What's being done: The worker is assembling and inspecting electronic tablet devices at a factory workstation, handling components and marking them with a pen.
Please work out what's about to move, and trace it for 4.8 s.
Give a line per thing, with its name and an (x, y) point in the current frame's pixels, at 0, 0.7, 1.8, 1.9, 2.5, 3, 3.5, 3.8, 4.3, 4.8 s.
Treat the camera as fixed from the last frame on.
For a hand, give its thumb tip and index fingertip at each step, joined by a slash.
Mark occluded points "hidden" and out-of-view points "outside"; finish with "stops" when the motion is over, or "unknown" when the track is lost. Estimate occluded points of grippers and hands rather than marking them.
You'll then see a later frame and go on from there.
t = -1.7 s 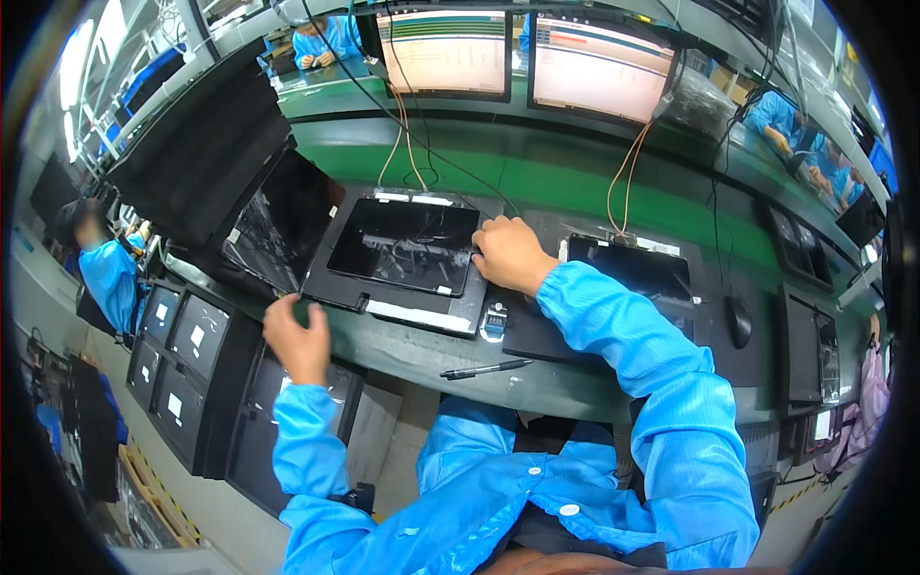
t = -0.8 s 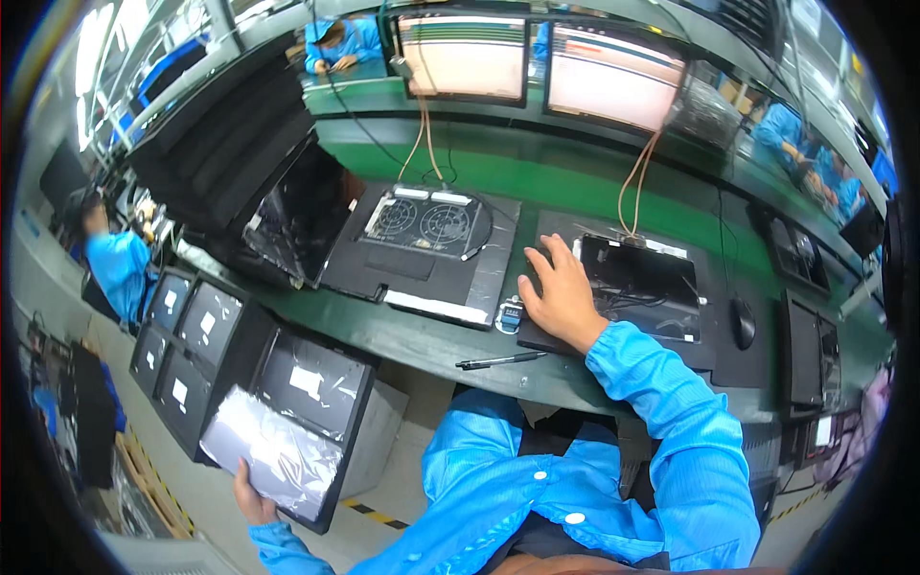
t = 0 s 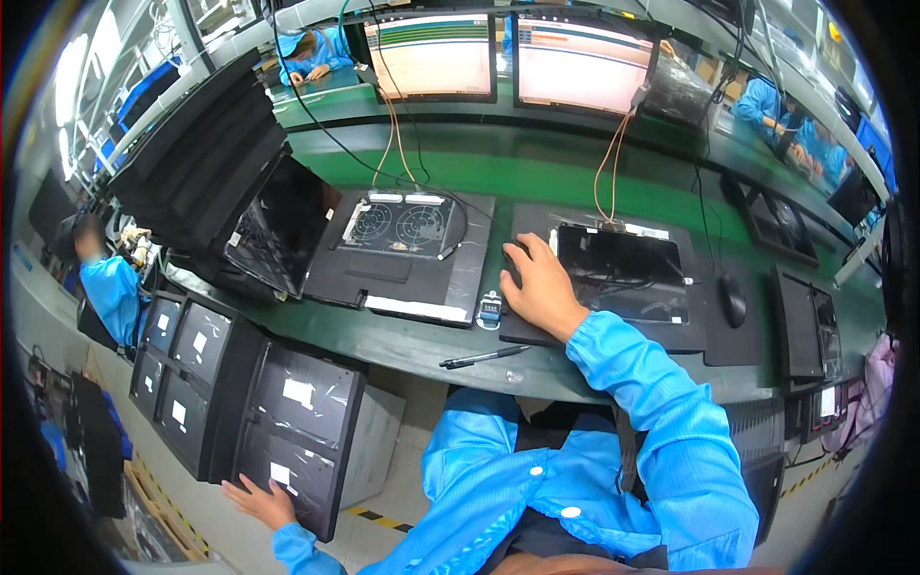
black tablet in protective film: hidden (763, 202) (763, 227) (782, 251) (787, 298) (817, 297) (495, 317) (351, 349) (355, 326) (358, 324)
black tablet in protective film: hidden (798, 225) (809, 224) (826, 237) (828, 304) (828, 304) (828, 304) (828, 304) hidden hidden
black two-slot foam tray: (773, 218) (773, 218) (784, 227) (801, 247) (806, 309) stops
black USB cable: (463, 230) (463, 230) (463, 230) (463, 230) (463, 230) (463, 230) (452, 231) (446, 231) (440, 313) (444, 309)
left hand: (270, 483)/(236, 477) (338, 448)/(312, 435) (493, 366)/(488, 376) (485, 369)/(480, 371) (481, 362)/(479, 370) (520, 373)/(521, 371) (487, 371)/(486, 330) (349, 381)/(351, 357) (349, 356)/(351, 337) (353, 351)/(358, 331)
right hand: (506, 275)/(510, 247) (724, 225)/(736, 217) (803, 245)/(805, 254) (824, 290)/(822, 289) (798, 303)/(814, 300) (835, 278)/(842, 272) (544, 234)/(535, 227) (454, 258)/(451, 246) (428, 327)/(425, 308) (432, 321)/(430, 306)

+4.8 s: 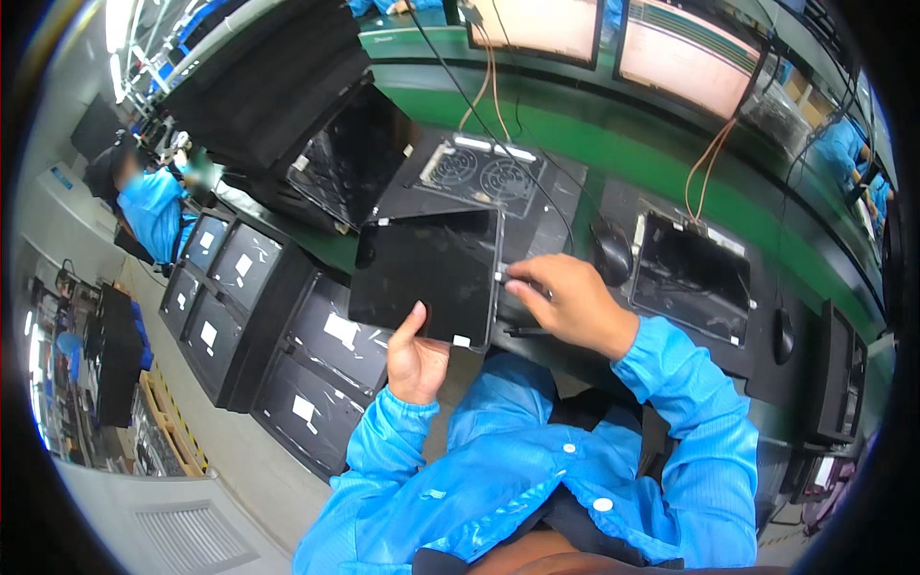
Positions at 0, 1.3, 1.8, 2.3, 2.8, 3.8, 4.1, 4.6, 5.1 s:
black tablet in protective film: (427, 276) (484, 193) stops
black two-slot foam tray: hidden hidden hidden hidden hidden hidden hidden (190, 87) (231, 385)
black pen: (529, 332) (529, 332) (529, 332) (555, 336) (392, 346) (339, 429) (317, 398) (330, 385) (351, 367)
black USB cable: (529, 282) (587, 187) stops
left hand: (416, 304)/(424, 283) (460, 216)/(472, 240) (460, 220)/(446, 217) (400, 238)/(392, 213) (299, 433)/(280, 432) (304, 433)/(283, 431) (304, 430)/(285, 429) (311, 432)/(289, 430) (280, 468)/(282, 451)
right hand: (513, 291)/(513, 274) (541, 261)/(553, 210) (530, 262)/(541, 211) (571, 349)/(578, 344) (362, 351)/(364, 347) (328, 437)/(328, 432) (305, 403)/(299, 391) (216, 81)/(227, 44) (365, 354)/(339, 347)

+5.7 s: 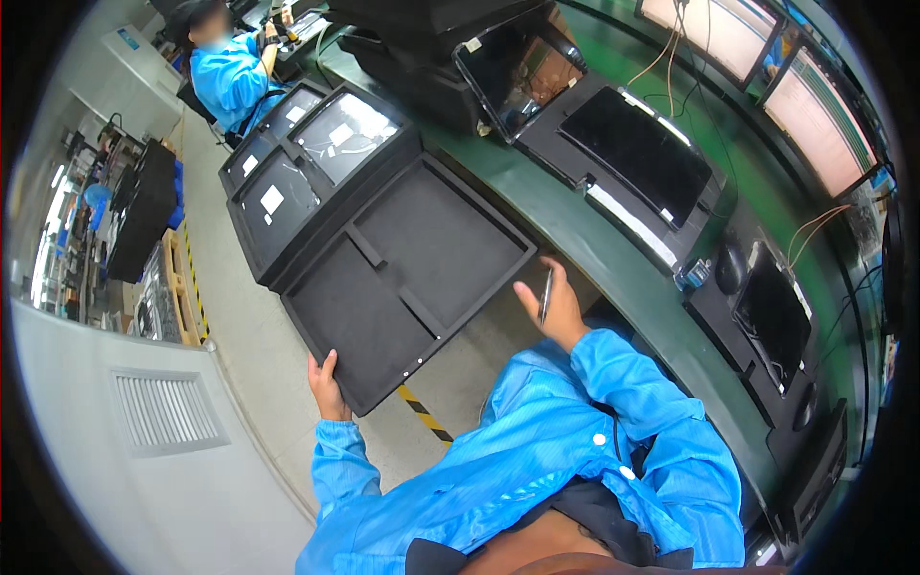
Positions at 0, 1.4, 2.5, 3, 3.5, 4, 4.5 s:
black tablet in protective film: (772, 316) (772, 316) (780, 328) (437, 227) (373, 221) (423, 229) (423, 229)
black tablet in protective film: hidden (692, 569) hidden hidden hidden (663, 574) (744, 571)
black two-slot foam tray: (407, 280) (535, 325) stops
black pen: (546, 295) (667, 343) (683, 331) stops
black USB cable: hidden (804, 372) (806, 376) (797, 379) (788, 381) stops
left hand: (333, 352)/(325, 337) (611, 354)/(633, 335) (761, 350)/(789, 338) (403, 223)/(408, 211) (363, 238)/(350, 224) (683, 350)/(688, 346) (672, 481)/(713, 442)
right hand: (522, 282)/(547, 257) (664, 362)/(679, 353) (812, 378)/(819, 368) (806, 399)/(815, 392) (797, 438)/(810, 431) (646, 568)/outside outside

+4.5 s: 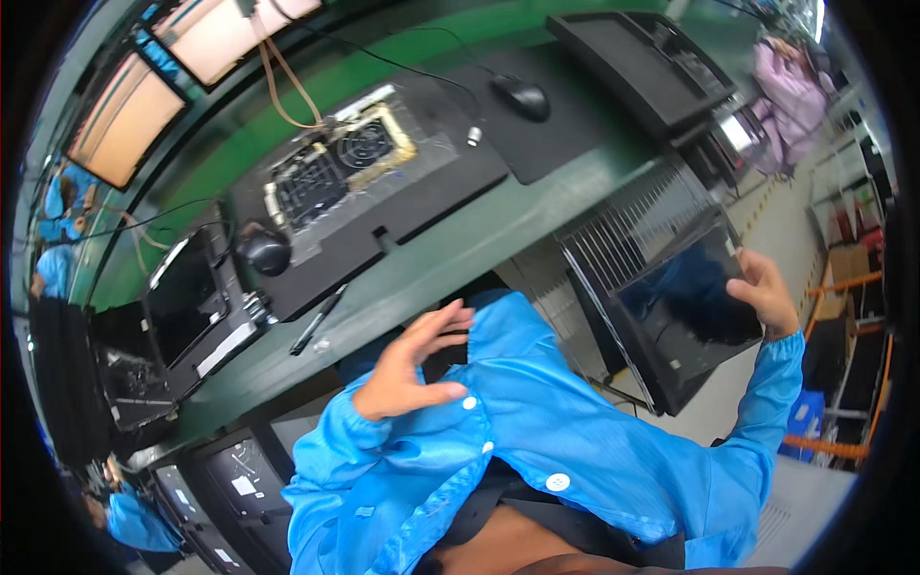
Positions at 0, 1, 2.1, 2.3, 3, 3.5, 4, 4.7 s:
black tablet in protective film: (693, 305) (272, 318) (356, 367) (373, 367) (360, 225) (358, 172) stops
black USB cable: (474, 122) (350, 216) (390, 220) (409, 207) (440, 96) (449, 105) stops
left hand: (465, 390)/(461, 298) (240, 366)/(238, 338) (330, 398)/(326, 387) (350, 394)/(344, 399) (243, 199)/(235, 177) (344, 259)/(290, 203) (337, 257)/(299, 210) (334, 257)/(286, 224)
right hand: (722, 284)/(732, 278) (347, 237)/(333, 220) (387, 315)/(370, 316) (405, 315)/(391, 315) (447, 150)/(428, 155) (446, 147)/(464, 121) (445, 182)/(443, 154) (448, 178)/(444, 147)

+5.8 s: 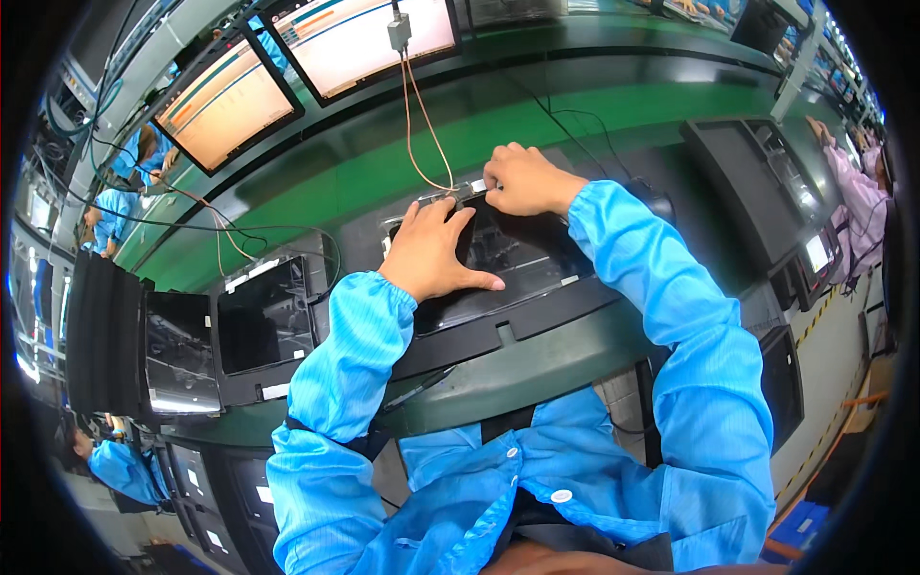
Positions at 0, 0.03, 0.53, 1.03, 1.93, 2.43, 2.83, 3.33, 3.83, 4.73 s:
black tablet in protective film: (264, 316) (264, 316) (264, 316) (264, 316) (264, 316) (262, 324) (216, 486) (321, 562) (323, 555) hidden
black USB cable: (336, 270) (336, 270) (336, 270) (336, 270) (342, 273) (312, 276) (308, 275) (303, 274) (303, 274) hidden
left hand: (492, 287)/(464, 208) (493, 287)/(465, 208) (498, 284)/(471, 212) (385, 404)/(386, 424) (314, 358)/(277, 337) (280, 349)/(260, 318) (222, 516)/(222, 510) outside/(303, 568) outside/(291, 571) (349, 454)/(347, 441)
right hand: (493, 199)/(492, 190) (490, 200)/(490, 191) (489, 207)/(490, 185) (515, 253)/(511, 244) (336, 300)/(336, 281) (308, 296)/(305, 277) (343, 305)/(335, 261) (366, 311)/(355, 279) (365, 302)/(355, 273) (506, 207)/(504, 175)

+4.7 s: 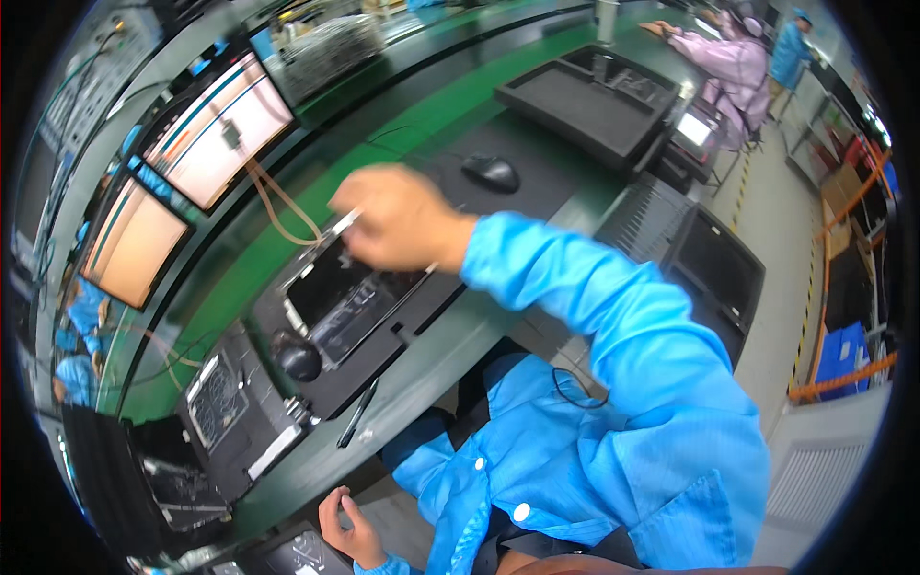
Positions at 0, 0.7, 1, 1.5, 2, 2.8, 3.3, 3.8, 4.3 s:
black tablet in protective film: (627, 78) (601, 67) (616, 50) (231, 347) (256, 513) (249, 494) (219, 423) (229, 410) (223, 420)
black USB cable: hidden hidden hidden hidden (238, 361) (265, 451) (237, 333) hidden hidden
left hand: (343, 500)/(335, 490) (343, 456)/(338, 447) (345, 448)/(345, 438) (396, 438)/(281, 352) (270, 537)/(260, 522) (261, 512)/(251, 495) (215, 426)/(220, 408) (240, 440)/(211, 441) outside
right hand: (356, 232)/(343, 207) (614, 93)/(622, 84) (633, 57)/(637, 54) (354, 295)/(307, 301) (254, 374)/(243, 366) (279, 459)/(268, 449) (273, 422)/(246, 375) (282, 414)/(251, 376) (394, 404)/(380, 389)

